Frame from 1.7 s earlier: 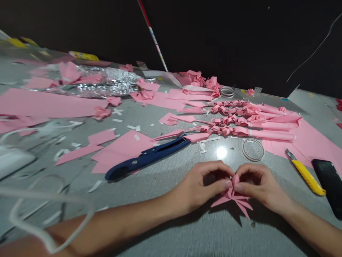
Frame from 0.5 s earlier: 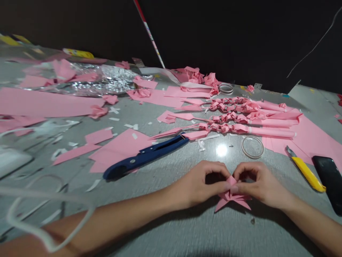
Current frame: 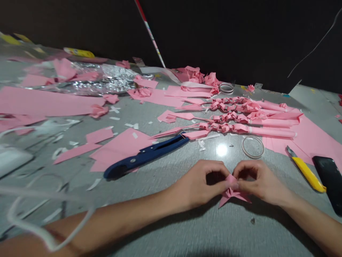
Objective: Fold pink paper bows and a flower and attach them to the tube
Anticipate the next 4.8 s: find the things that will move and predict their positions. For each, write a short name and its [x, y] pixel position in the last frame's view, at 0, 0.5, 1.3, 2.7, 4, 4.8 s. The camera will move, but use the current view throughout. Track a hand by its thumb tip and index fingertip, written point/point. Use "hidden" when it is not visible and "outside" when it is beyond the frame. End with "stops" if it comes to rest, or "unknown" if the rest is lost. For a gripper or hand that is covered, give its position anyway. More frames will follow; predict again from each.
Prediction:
pink origami paper flower: [232, 191] [231, 190] [230, 192] [229, 183] [234, 174] [235, 178]
left hand: [236, 184]/[231, 191] [235, 179]/[233, 186] [232, 182]/[230, 189] [230, 173]/[227, 179] [222, 182]/[235, 178] [221, 190]/[235, 189]
right hand: [225, 188]/[233, 186] [223, 185]/[233, 185] [223, 188]/[234, 187] [230, 177]/[229, 176] [243, 184]/[233, 184] [245, 190]/[234, 190]

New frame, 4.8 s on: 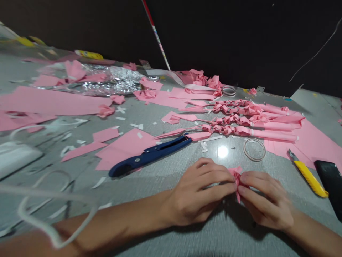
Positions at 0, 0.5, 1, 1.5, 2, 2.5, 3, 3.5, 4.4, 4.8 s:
pink origami paper flower: [237, 180] [236, 183] [236, 186] [229, 203] [229, 203] [233, 201] [233, 199] [238, 199] [231, 193] [231, 195]
left hand: [223, 191]/[237, 191] [223, 190]/[236, 194] [228, 191]/[236, 193] [238, 192]/[233, 188] [236, 194]/[232, 192] [235, 187]/[232, 190] [236, 187]/[235, 190] [237, 186]/[235, 188] [236, 186]/[229, 187] [237, 184]/[229, 189]
right hand: [246, 193]/[236, 192] [245, 196]/[232, 196] [244, 195]/[235, 197] [230, 193]/[236, 187] [236, 195]/[237, 188] [236, 199]/[235, 178] [235, 197]/[227, 167] [235, 194]/[226, 167] [227, 190]/[233, 182] [226, 190]/[233, 184]

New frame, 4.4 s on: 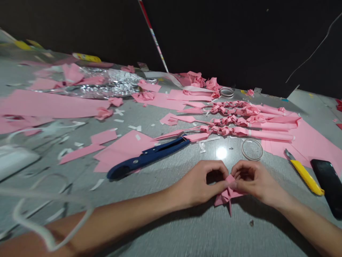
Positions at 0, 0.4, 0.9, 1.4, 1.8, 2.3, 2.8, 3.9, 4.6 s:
pink origami paper flower: [228, 193] [228, 194] [227, 194] [228, 191] [229, 190] [229, 179] [229, 173] [230, 181] [231, 187]
left hand: [233, 185]/[227, 187] [234, 184]/[226, 189] [235, 181]/[228, 187] [231, 179]/[230, 184] [231, 179]/[228, 185] [224, 168]/[221, 173] [228, 171]/[229, 166] [230, 185]/[230, 181] [232, 180]/[228, 180]
right hand: [224, 190]/[231, 182] [224, 189]/[231, 183] [226, 183]/[230, 181] [230, 183]/[229, 183] [229, 179]/[229, 182] [233, 180]/[231, 164] [234, 176]/[235, 156] [234, 186]/[229, 182] [224, 189]/[231, 182]

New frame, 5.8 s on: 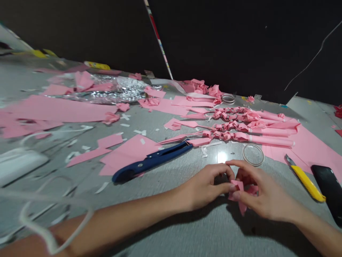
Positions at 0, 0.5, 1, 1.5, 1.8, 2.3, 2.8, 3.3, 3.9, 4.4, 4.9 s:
pink origami paper flower: [239, 193] [236, 186] [236, 190] [237, 190] [234, 192] [233, 191] [232, 191] [232, 191] [233, 175] [233, 181] [232, 179]
left hand: [238, 188]/[233, 190] [234, 181]/[229, 180] [235, 185]/[233, 189] [235, 182]/[237, 187] [234, 181]/[237, 184] [232, 180]/[236, 184] [234, 180]/[236, 183] [231, 178]/[233, 182] [229, 172]/[225, 174] [228, 186]/[235, 184] [226, 190]/[235, 188]
right hand: [231, 195]/[223, 166] [230, 189]/[228, 175] [234, 188]/[234, 192] [236, 187]/[235, 191] [231, 183]/[233, 190] [233, 184]/[233, 188] [230, 186]/[233, 184] [230, 182]/[232, 183] [235, 178]/[232, 171] [241, 190]/[231, 185] [241, 191]/[230, 191]

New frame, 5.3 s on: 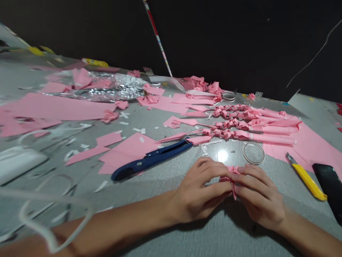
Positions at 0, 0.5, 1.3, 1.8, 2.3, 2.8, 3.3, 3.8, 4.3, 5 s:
pink origami paper flower: [232, 180] [232, 183] [234, 187] [233, 194] [232, 192] [232, 193] [233, 193] [231, 174] [234, 176] [234, 181]
left hand: [226, 190]/[234, 189] [228, 190]/[233, 191] [233, 186]/[234, 189] [237, 185]/[233, 187] [233, 180]/[234, 185] [234, 180]/[231, 184] [232, 180]/[229, 186] [226, 168]/[223, 171] [230, 179]/[234, 171] [226, 191]/[239, 192]
right hand: [242, 191]/[230, 192] [241, 190]/[230, 190] [235, 188]/[233, 190] [229, 190]/[235, 186] [231, 185]/[232, 187] [234, 184]/[231, 186] [230, 185]/[231, 186] [236, 172]/[233, 161] [235, 180]/[232, 172] [242, 191]/[233, 187]

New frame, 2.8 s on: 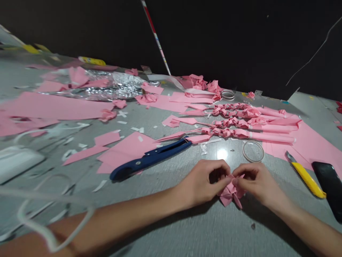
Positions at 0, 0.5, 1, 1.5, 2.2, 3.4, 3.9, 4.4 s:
pink origami paper flower: [231, 191] [232, 191] [230, 172] [233, 175] [233, 179] [232, 182] [231, 190] [234, 196]
left hand: [233, 178]/[230, 183] [231, 179]/[229, 184] [225, 167]/[223, 170] [230, 178]/[233, 170] [225, 190]/[238, 190] [227, 192]/[234, 196] [232, 189]/[231, 188] [236, 188]/[233, 189]
right hand: [233, 182]/[230, 185] [230, 183]/[231, 184] [235, 170]/[232, 160] [235, 179]/[231, 171] [242, 189]/[232, 185] [242, 192]/[231, 188] [227, 192]/[230, 189] [228, 202]/[234, 187]

